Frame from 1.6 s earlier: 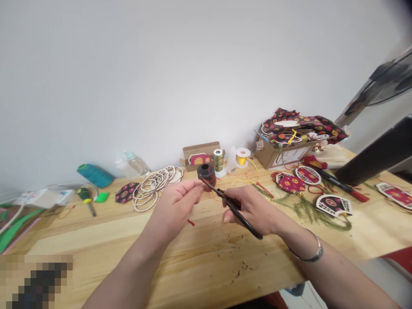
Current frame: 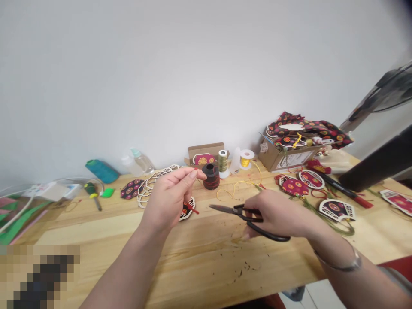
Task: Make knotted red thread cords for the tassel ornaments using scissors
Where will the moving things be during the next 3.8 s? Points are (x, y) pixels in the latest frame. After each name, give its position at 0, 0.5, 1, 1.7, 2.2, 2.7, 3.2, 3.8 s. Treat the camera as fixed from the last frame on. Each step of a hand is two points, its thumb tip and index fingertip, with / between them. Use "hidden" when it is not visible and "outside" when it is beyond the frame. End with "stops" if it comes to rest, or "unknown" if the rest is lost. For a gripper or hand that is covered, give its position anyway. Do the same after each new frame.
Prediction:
black scissors: (248, 219) (261, 227) (255, 228) stops
red thread bundle: (192, 204) (190, 209) (192, 212) (194, 211) (199, 212) (201, 215) (202, 216) (206, 218)
left hand: (199, 171)/(204, 176) (199, 172)/(206, 177) (202, 174)/(210, 181) (202, 172)/(208, 178) (209, 177)/(211, 194) (209, 179)/(212, 192) (210, 176)/(209, 194) (215, 177)/(216, 187)
right hand: (239, 237)/(256, 225) (280, 232)/(271, 231) (212, 168)/(209, 164) (208, 176)/(210, 181) (206, 176)/(207, 179) (207, 177)/(206, 171) (207, 174)/(211, 179) (210, 169)/(214, 178)

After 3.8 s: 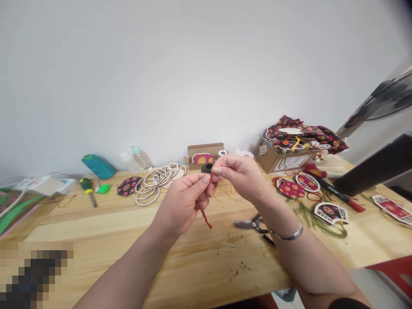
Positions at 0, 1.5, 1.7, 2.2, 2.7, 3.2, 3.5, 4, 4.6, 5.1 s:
red thread bundle: (205, 216) (204, 186) (205, 195) (187, 172) (156, 196) (192, 189) (208, 190) (210, 201) (224, 175) (237, 163)
left hand: (216, 176)/(216, 186) (206, 171)/(210, 171) (201, 170)/(206, 170) (177, 168)/(183, 173) (117, 197)/(116, 215) (185, 172)/(189, 177) (210, 174)/(213, 183) (214, 181)/(215, 197) (225, 184)/(227, 196) (221, 188)/(226, 189)
right hand: (211, 168)/(214, 177) (207, 173)/(195, 175) (200, 186)/(193, 186) (206, 163)/(203, 169) (218, 119)/(215, 125) (228, 197)/(214, 201) (213, 169)/(210, 168) (208, 175)/(212, 178) (229, 151)/(232, 156) (236, 148)/(238, 153)

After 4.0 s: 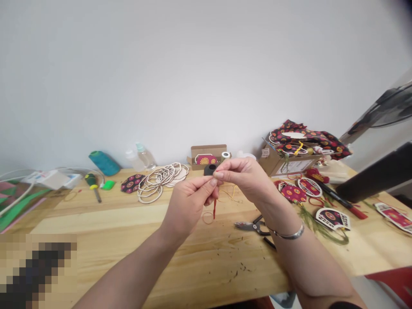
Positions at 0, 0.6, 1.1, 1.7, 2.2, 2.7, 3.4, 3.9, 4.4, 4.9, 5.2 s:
red thread bundle: (214, 200) (229, 175) (241, 164) (216, 185) (213, 193) (214, 204) (206, 218) (209, 204) (200, 211) (196, 215) (193, 216)
left hand: (218, 180)/(219, 197) (228, 185)/(230, 196) (225, 188)/(230, 190) (221, 180)/(215, 188) (218, 178)/(219, 181) (225, 184)/(226, 192) (224, 189)/(228, 199) (220, 190)/(224, 194) (217, 186)/(222, 190) (212, 179)/(216, 186) (212, 179)/(216, 186)
right hand: (213, 175)/(216, 178) (234, 152)/(236, 157) (241, 150)/(242, 154) (218, 192)/(218, 203) (218, 246)/(220, 263) unknown

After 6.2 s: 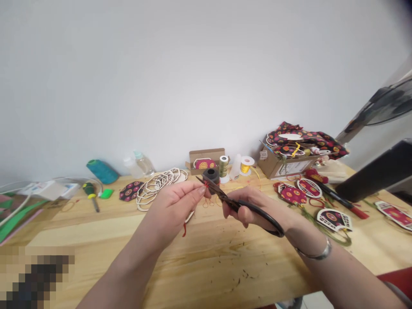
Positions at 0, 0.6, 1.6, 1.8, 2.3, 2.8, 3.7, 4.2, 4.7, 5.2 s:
black scissors: (237, 206) (252, 216) (246, 225) stops
red thread bundle: (186, 219) (180, 217) (191, 202) (192, 203) (195, 206) (207, 201) (196, 207) (197, 191) stops
left hand: (205, 188)/(207, 196) (196, 177)/(199, 186) (176, 157)/(206, 184) (180, 158)/(203, 191) (184, 161)/(204, 191) (214, 180)/(220, 182) (211, 181)/(217, 187) (204, 177)/(208, 188) stops
right hand: (237, 217)/(234, 224) (240, 238)/(252, 234) (204, 173)/(204, 164) (194, 180)/(194, 172) (195, 181)/(198, 178) (208, 172)/(211, 178) (207, 173)/(210, 179) (205, 174)/(205, 179) (204, 174)/(209, 183) (206, 173)/(207, 182)

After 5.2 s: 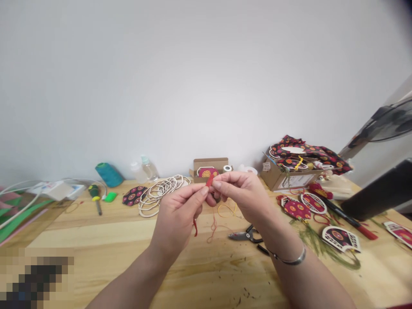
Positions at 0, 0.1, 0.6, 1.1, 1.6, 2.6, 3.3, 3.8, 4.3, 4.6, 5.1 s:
right hand: (211, 182)/(211, 191) (211, 181)/(211, 191) (213, 180)/(215, 189) (211, 182)/(212, 183) (212, 183)/(215, 186) (210, 182)/(212, 187) (211, 183)/(214, 187) (213, 181)/(213, 184) (227, 161)/(217, 175) (211, 181)/(211, 185) (211, 181)/(214, 188)

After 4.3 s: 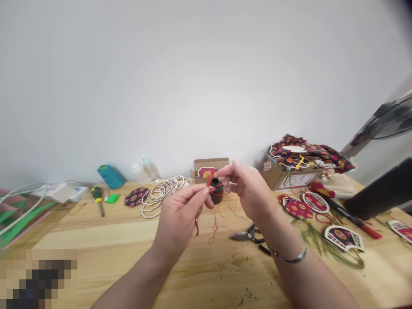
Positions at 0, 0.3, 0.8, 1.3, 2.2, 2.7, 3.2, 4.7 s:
right hand: (228, 162)/(217, 176) (212, 182)/(212, 186) (212, 182)/(215, 189) (212, 185)/(216, 187) (217, 182)/(218, 185) (218, 181)/(218, 186) (218, 185)/(221, 188) (215, 186)/(219, 189)

